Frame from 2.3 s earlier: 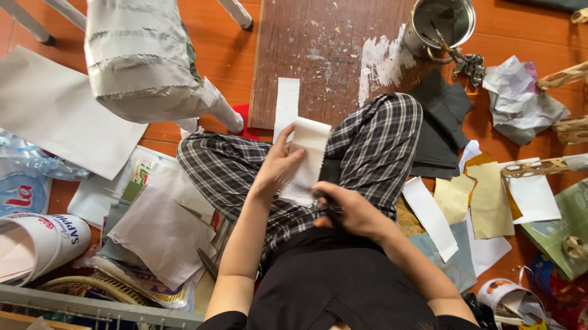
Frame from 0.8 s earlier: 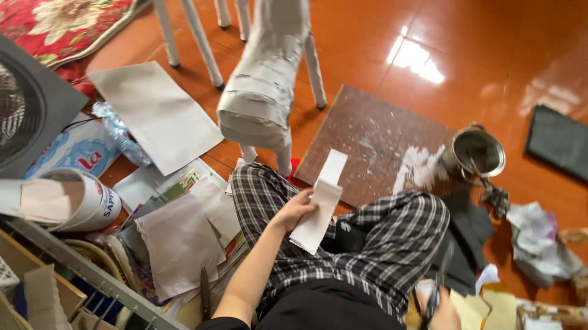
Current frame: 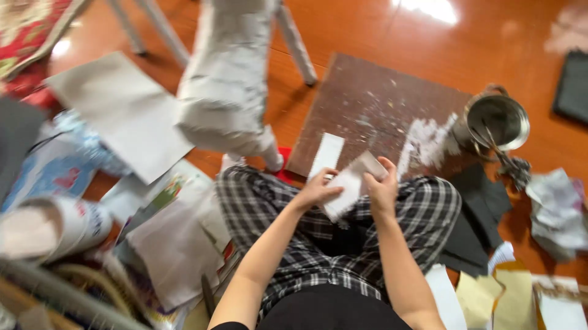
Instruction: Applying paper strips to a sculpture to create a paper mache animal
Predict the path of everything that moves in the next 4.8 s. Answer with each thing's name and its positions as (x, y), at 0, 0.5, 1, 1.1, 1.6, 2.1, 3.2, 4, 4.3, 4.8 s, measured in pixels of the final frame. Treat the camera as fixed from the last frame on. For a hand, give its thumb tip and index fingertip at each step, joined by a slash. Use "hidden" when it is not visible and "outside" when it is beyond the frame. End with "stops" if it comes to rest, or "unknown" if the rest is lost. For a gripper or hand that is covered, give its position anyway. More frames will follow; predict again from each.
long thin glue stick: (486, 126) (486, 126) (508, 126) (498, 134) (467, 139) (355, 159) (372, 193) (371, 155) (455, 146) (580, 191)
white zigzag-edged paper strip: (353, 185) (356, 173) (352, 154) (350, 159) (345, 162) (344, 163) (342, 165) (338, 163) (345, 169) (350, 181)
left hand: (345, 189)/(340, 170) (340, 169)/(341, 167) (344, 158)/(342, 157) (346, 161)/(340, 158) (338, 166)/(333, 167) (343, 171)/(337, 168) (335, 167)/(331, 170) (332, 169)/(327, 171) (342, 170)/(344, 171) (340, 185)/(350, 185)
right hand: (360, 173)/(378, 155) (445, 142)/(444, 141) (489, 154)/(494, 147) (477, 158)/(488, 146) (469, 163)/(466, 155) (370, 182)/(361, 171) (378, 227)/(370, 214) (365, 185)/(362, 171) (442, 144)/(443, 138) (364, 201)/(372, 178)

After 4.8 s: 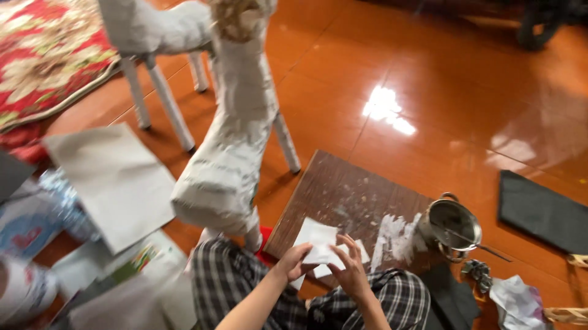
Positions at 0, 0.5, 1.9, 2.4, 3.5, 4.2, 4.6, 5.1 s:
white zigzag-edged paper strip: (319, 242) (299, 197) (258, 65) (257, 56) hidden hidden hidden hidden
white zigzag-edged paper strip: (347, 248) (347, 248) (347, 248) (347, 248) (341, 242) (334, 248) (331, 250) (321, 257)
left hand: (310, 245)/(318, 247) (284, 198)/(283, 189) (233, 39)/(231, 36) (217, 26)/(235, 39) (303, 231)/(301, 227) (321, 244)/(321, 228) (325, 253)/(328, 226) (320, 247)/(324, 243)
right hand: (330, 262)/(338, 241) (307, 216)/(314, 192) (283, 52)/(282, 56) (280, 65)/(284, 31) (365, 239)/(365, 230) (356, 241)/(357, 241) (337, 249)/(337, 243) (328, 251)/(329, 249)

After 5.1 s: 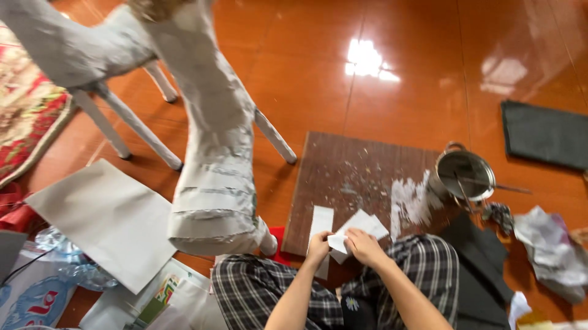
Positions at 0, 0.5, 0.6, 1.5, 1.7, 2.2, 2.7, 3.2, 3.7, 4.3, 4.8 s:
thin glue stick: (462, 191) (462, 191) (462, 191) (462, 191) (462, 191) (470, 192) (473, 195) (444, 197) (435, 205) (338, 210) (354, 252)
white zigzag-edged paper strip: (339, 242) (316, 227) (319, 238) (354, 240) (330, 239) (320, 236) (323, 232) (323, 232) (330, 220) (331, 214) (332, 206)
left hand: (335, 236)/(338, 231) (309, 224)/(306, 218) (313, 225)/(315, 221) (350, 256)/(349, 250) (332, 246)/(332, 240) (323, 245)/(322, 238) (327, 237)/(325, 230) (325, 240)/(325, 227) (332, 221)/(328, 216) (325, 223)/(324, 218) (323, 216)/(323, 213)
right hand: (344, 239)/(344, 235) (364, 238)/(373, 240) (365, 237)/(371, 239) (374, 219)/(368, 218) (404, 205)/(400, 206) (469, 200)/(486, 204) (479, 203)/(481, 200) (450, 199)/(448, 198) (435, 210)/(440, 206) (359, 226)/(351, 220) (374, 271)/(367, 263)

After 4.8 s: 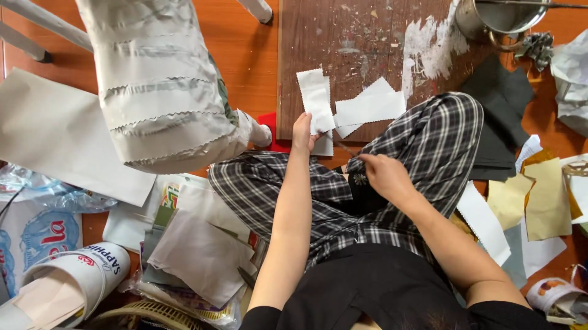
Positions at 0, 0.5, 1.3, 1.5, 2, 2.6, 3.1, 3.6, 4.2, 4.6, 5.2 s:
thin glue stick: (345, 148) (355, 126) (320, 110) (334, 124) (401, 83) (479, 36) (490, 27) (495, 27) stops
long white paper strip: (323, 142) (323, 142) (323, 142) (323, 142) (323, 142) (323, 142) (323, 142) (340, 124) (359, 110) (332, 121) (269, 47)
white zigzag-edged paper strip: (315, 101) (313, 105) (315, 114) (315, 113) (316, 113) (319, 109) (319, 110) (333, 115) (324, 127) (318, 113) (173, 26)
paper mache animal with open woven neck: (161, 73) (161, 73) (161, 73) (161, 73) (161, 73) (161, 73) (161, 73) (161, 73) (171, 33) (150, 33) (150, 33)
left hand: (309, 112)/(309, 108) (306, 114)/(305, 112) (309, 120)/(309, 117) (309, 119)/(309, 116) (308, 116)/(315, 117) (318, 114)/(315, 107) (318, 112)/(316, 106) (325, 113)/(327, 105) (267, 109)/(263, 104) (318, 123)/(307, 91) (141, 47)/(129, 41)
right hand: (367, 164)/(360, 156) (376, 153)/(368, 140) (334, 128)/(328, 119) (340, 127)/(334, 117) (374, 162)/(366, 154) (463, 46)/(486, 29) (506, 31)/(506, 35) (351, 132)/(349, 116) (364, 120)/(364, 116) (327, 108)/(328, 105) (240, 34)/(237, 14)

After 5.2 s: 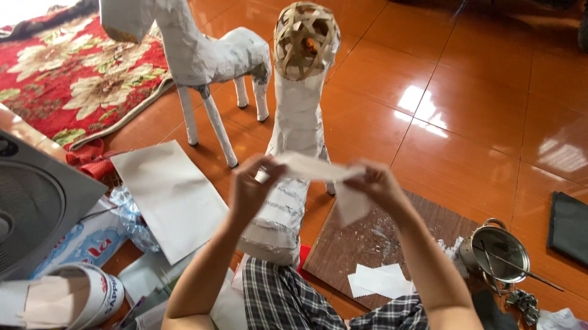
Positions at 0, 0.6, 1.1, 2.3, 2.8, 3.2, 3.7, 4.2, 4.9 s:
long white paper strip: (352, 202) (363, 239) (374, 288) stops
white zigzag-edged paper strip: (308, 167) (305, 175) (345, 208) (294, 76) (295, 77) (295, 70) (308, 85) hidden hidden
left hand: (288, 169)/(284, 164) (301, 181)/(300, 175) (336, 202)/(337, 196) (260, 52)/(268, 65) (271, 60)/(272, 61) (258, 57)/(262, 51) (265, 57)/(273, 46) (321, 234)/(327, 219) (326, 279)/(330, 264)
right hand: (337, 186)/(341, 176) (361, 243)/(367, 232) (343, 230)/(340, 193) (321, 69)/(314, 80) (321, 67)/(318, 78) (328, 67)/(325, 74) (341, 56)/(356, 48) (351, 241)/(351, 237) (338, 277)/(331, 257)

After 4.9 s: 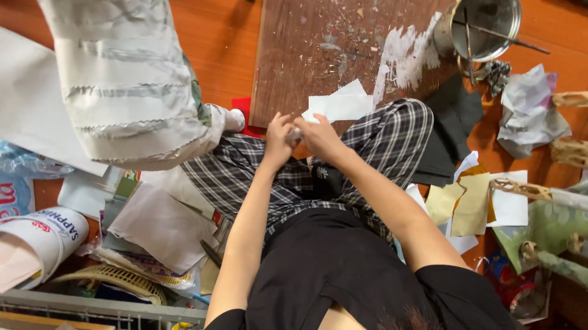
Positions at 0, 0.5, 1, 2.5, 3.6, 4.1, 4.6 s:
thin glue stick: (469, 44) (469, 44) (469, 44) (469, 44) (469, 44) (478, 41) (467, 67)
long white paper strip: (345, 105) (342, 101) (340, 76) (416, 85) stops
white zigzag-edged paper strip: (326, 107) (300, 115) (291, 125) (303, 126) stops
white zigzag-edged paper strip: hidden hidden (328, 112) (336, 127) (403, 96) stops
left hand: (297, 141)/(296, 125) (290, 125)/(275, 115) (277, 135)/(272, 126) (296, 136)/(292, 130) (302, 136)/(309, 132) (300, 136)/(306, 128) (300, 141)/(301, 126)
right hand: (307, 135)/(293, 117) (348, 100)/(349, 77) (359, 89)/(355, 70) (347, 122)/(336, 99) (322, 166)/(304, 146) (465, 63)/(474, 58) (475, 63)/(477, 65)

